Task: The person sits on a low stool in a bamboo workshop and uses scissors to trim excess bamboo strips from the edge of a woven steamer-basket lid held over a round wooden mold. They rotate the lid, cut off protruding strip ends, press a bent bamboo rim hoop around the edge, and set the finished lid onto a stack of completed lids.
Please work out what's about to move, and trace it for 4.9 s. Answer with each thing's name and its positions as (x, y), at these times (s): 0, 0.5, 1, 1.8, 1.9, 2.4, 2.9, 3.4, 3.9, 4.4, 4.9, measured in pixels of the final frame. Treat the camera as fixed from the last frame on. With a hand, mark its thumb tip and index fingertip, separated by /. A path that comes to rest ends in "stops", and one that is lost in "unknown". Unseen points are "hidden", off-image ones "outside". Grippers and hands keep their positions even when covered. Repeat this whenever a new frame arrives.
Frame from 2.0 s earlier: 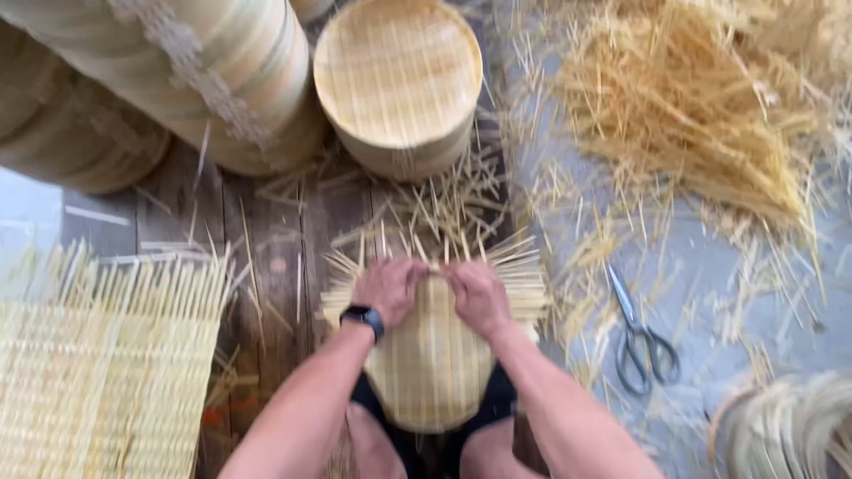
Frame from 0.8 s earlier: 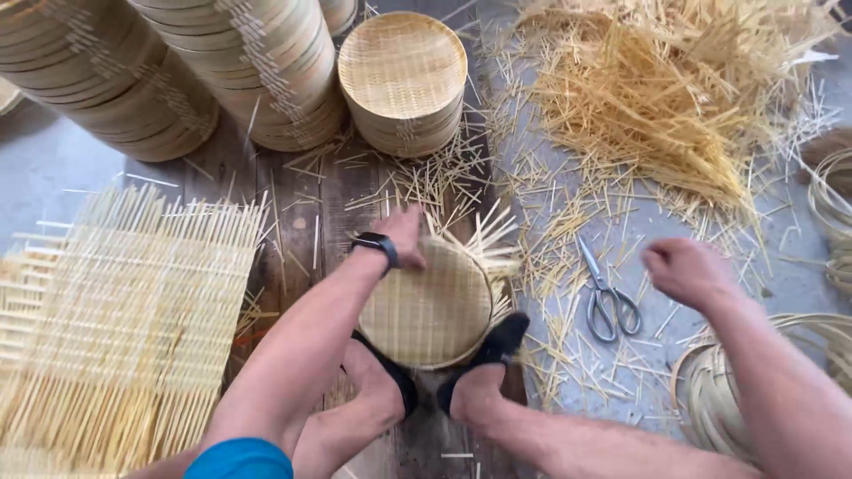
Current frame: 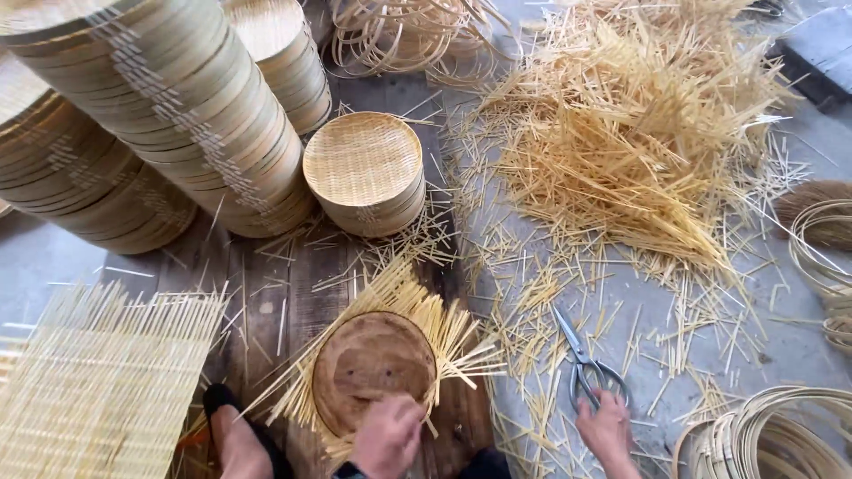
round woven bamboo lid: (377, 370) (354, 392) (350, 395) (395, 378) (397, 384) (400, 386) (400, 388) (403, 388) (408, 397) stops
round wooden mold: (374, 373) (353, 392) (351, 397) (395, 379) (397, 385) (400, 388) (400, 389) (403, 388) (408, 397) stops
metal scissors: (586, 365) (583, 398) (569, 438) (480, 404) (488, 405) (499, 391) (494, 380) (486, 378) (482, 374) (487, 384) (493, 382)
left hand: (416, 428)/(421, 411) (441, 362)/(458, 364) (379, 433)/(412, 353) (429, 413)/(403, 348) (429, 418)/(407, 350) (410, 431)/(417, 362) (395, 425)/(427, 370) (439, 421)/(426, 380) (428, 445)/(435, 398) (396, 460)/(430, 413) (407, 433)/(396, 357)
right hand: (581, 404)/(592, 395) (581, 438)/(607, 424) (548, 460)/(574, 457) (482, 424)/(503, 405) (482, 415)/(507, 410) (512, 398)/(519, 391) (495, 387)/(519, 381) (488, 390)/(511, 377) (489, 387)/(507, 370) (509, 386)/(508, 377) (510, 395)/(509, 379)

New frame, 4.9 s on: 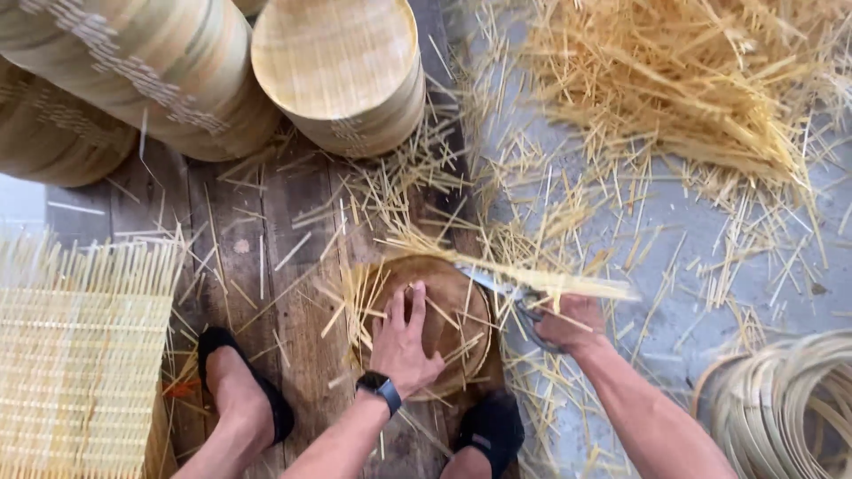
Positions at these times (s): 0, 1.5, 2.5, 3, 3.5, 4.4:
round woven bamboo lid: (423, 323) (416, 330) (421, 330) (417, 328) (422, 335) (432, 340)
round wooden mold: (423, 323) (416, 331) (421, 330) (417, 328) (422, 335) (432, 341)
metal scissors: (522, 295) (500, 290) (503, 289) (501, 292) (503, 295) (586, 291)
left hand: (431, 357)/(415, 281) (458, 350)/(416, 293) (433, 383)/(453, 330) (441, 357)/(422, 285) (430, 373)/(443, 303) (430, 294)/(408, 267)
right hand: (542, 311)/(541, 294) (505, 304)/(528, 285) (509, 297)/(525, 285) (533, 305)/(536, 296) (539, 311)/(544, 302) (509, 315)/(519, 299)

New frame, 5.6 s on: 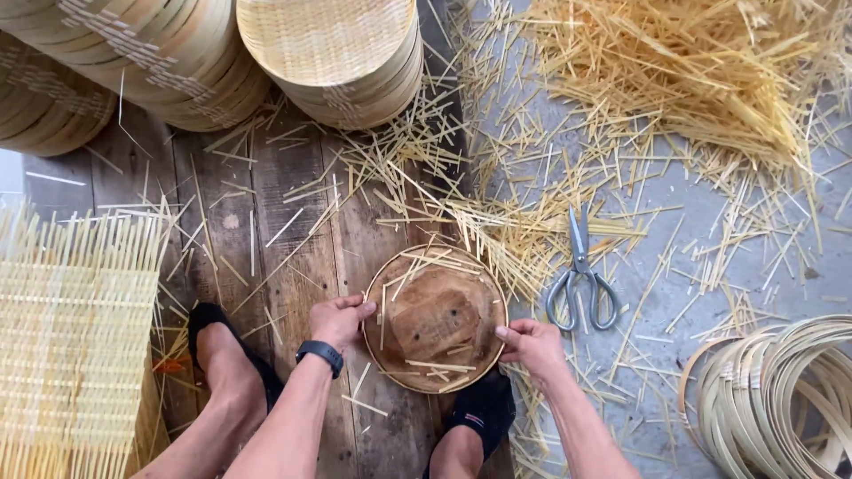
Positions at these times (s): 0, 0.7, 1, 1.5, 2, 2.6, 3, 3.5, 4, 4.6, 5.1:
round woven bamboo lid: (434, 319) (435, 295) (438, 296) (468, 268) (368, 273) (388, 252) (327, 33) outside outside outside outside
round wooden mold: (434, 319) (435, 295) (438, 294) (478, 297) (517, 326) (510, 337) (420, 303) (434, 303) (430, 293) (412, 258) hidden
square woven bamboo mat: (69, 339) (69, 339) (69, 339) (69, 339) (69, 339) (69, 339) (69, 339) (69, 339) (69, 339) (54, 319) (395, 285)
left hand: (373, 305)/(363, 299) (405, 341)/(407, 335) (400, 330)/(393, 313) (454, 311)/(441, 270) (295, 302)/(312, 292) (353, 336)/(374, 315) (311, 151)/(334, 137) (329, 72)/(351, 62) (344, 96)/(342, 52) (161, 352)/(126, 331) (377, 369)/(414, 342)
right hand: (500, 330)/(500, 333) (491, 326)/(498, 300) (493, 319)/(526, 294) (470, 301)/(457, 284) (548, 330)/(529, 303) (553, 340)/(526, 317) (515, 306)/(470, 306) (479, 339)/(483, 320) (472, 329)/(475, 313) (459, 333)/(451, 339) (530, 306)/(505, 305)

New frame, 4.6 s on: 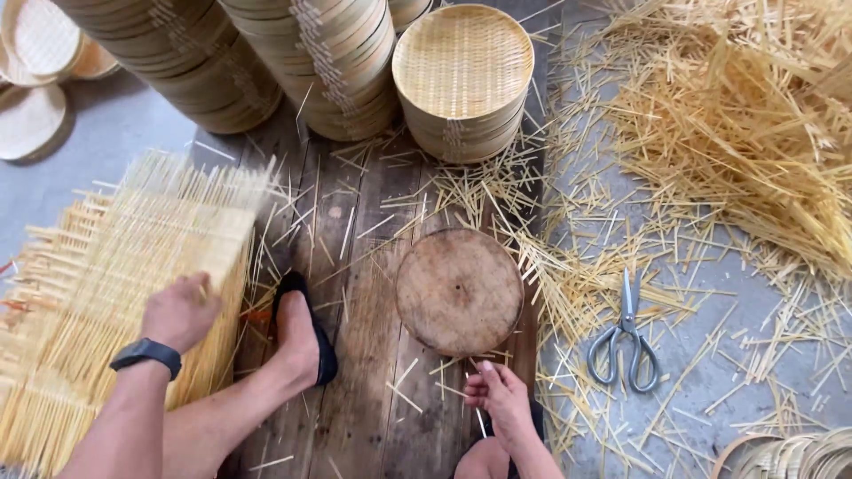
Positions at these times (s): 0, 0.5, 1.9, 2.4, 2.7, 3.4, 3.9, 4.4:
square woven bamboo mat: (166, 266) (451, 305) (453, 283) (458, 271) (457, 265) (459, 268) (460, 266) (446, 288)
bundle of bamboo hoops: (796, 459) (796, 459) (796, 459) outside outside outside (827, 420) (827, 420)
single bamboo rim hoop: hidden hidden hidden hidden hidden hidden outside (514, 251)
left hand: (232, 318)/(206, 294) (412, 382)/(452, 364) (446, 360)/(475, 316) (460, 367)/(483, 314) (458, 363)/(480, 310) (461, 364)/(483, 311) (494, 355)/(489, 290) (403, 251)/(425, 253)
right hand: (488, 370)/(478, 375) (566, 353)/(540, 350) (552, 335)/(574, 314) outside outside (811, 446)/(805, 435) outside (642, 274)/(678, 236)

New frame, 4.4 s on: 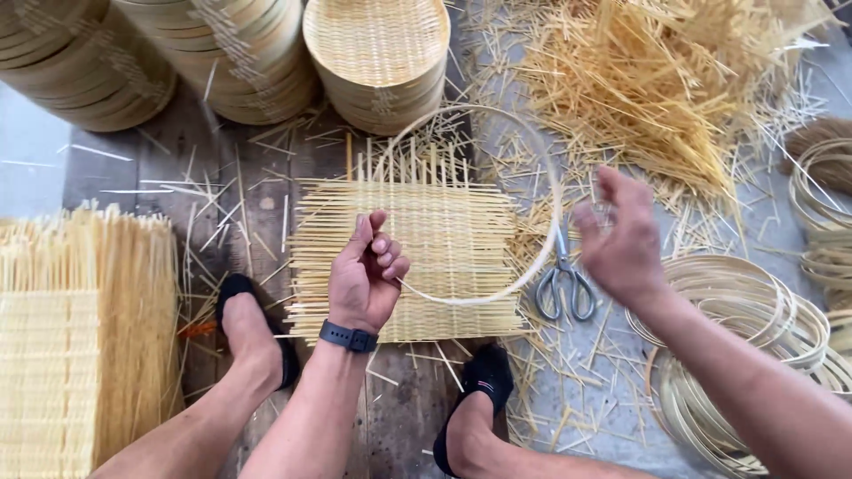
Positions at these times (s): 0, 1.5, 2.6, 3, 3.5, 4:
square woven bamboo mat: (410, 255) (410, 255) (410, 255) (410, 255) (410, 255) (400, 241)
single bamboo rim hoop: (466, 204) (404, 318) (396, 265) (399, 269) (402, 270) (407, 250)
left hand: (359, 217)/(381, 217) (321, 220)/(315, 246) (333, 275)/(327, 268) (333, 276)/(327, 267) (336, 260)/(329, 263) (404, 209)/(400, 190)
right hand: (579, 205)/(603, 167) (474, 254)/(462, 285) (461, 255)/(466, 248) (462, 252)/(468, 249) (466, 253)/(472, 251) (373, 334)/(380, 270)

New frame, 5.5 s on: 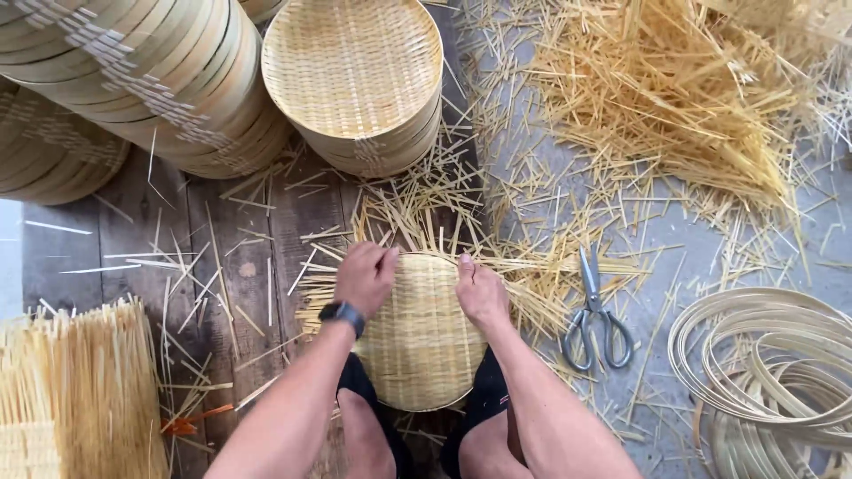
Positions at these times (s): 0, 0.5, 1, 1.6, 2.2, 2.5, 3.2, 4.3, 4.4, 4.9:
round wooden mold: hidden hidden (432, 338) (423, 323) (432, 336) (432, 331) (434, 342) (436, 346) (439, 339) (441, 355)
metal scissors: (594, 314) (594, 314) (594, 314) (593, 314) (535, 369) (542, 345) (533, 322) (529, 313) (517, 299) (515, 313)
square woven bamboo mat: (419, 329) (420, 330) (431, 314) (420, 319) (427, 333) (428, 328) (426, 339) (426, 343) (429, 336) (431, 349)
left hand: (402, 256)/(398, 273) (384, 262)/(371, 273) (443, 401)/(450, 401) (449, 380)/(447, 309) (477, 361)/(444, 309) (475, 361)/(443, 308) (465, 376)/(446, 315) (471, 367)/(454, 307) (469, 371)/(459, 312) (464, 370)/(432, 301)
right hand: (464, 256)/(465, 280) (487, 262)/(492, 263) (635, 346)/(638, 355) (576, 348)/(586, 346) (523, 389)/(548, 364) (533, 365)/(553, 356) (527, 326)/(548, 317) (522, 318)/(551, 312) (515, 312)/(540, 297) (510, 315)/(535, 288)

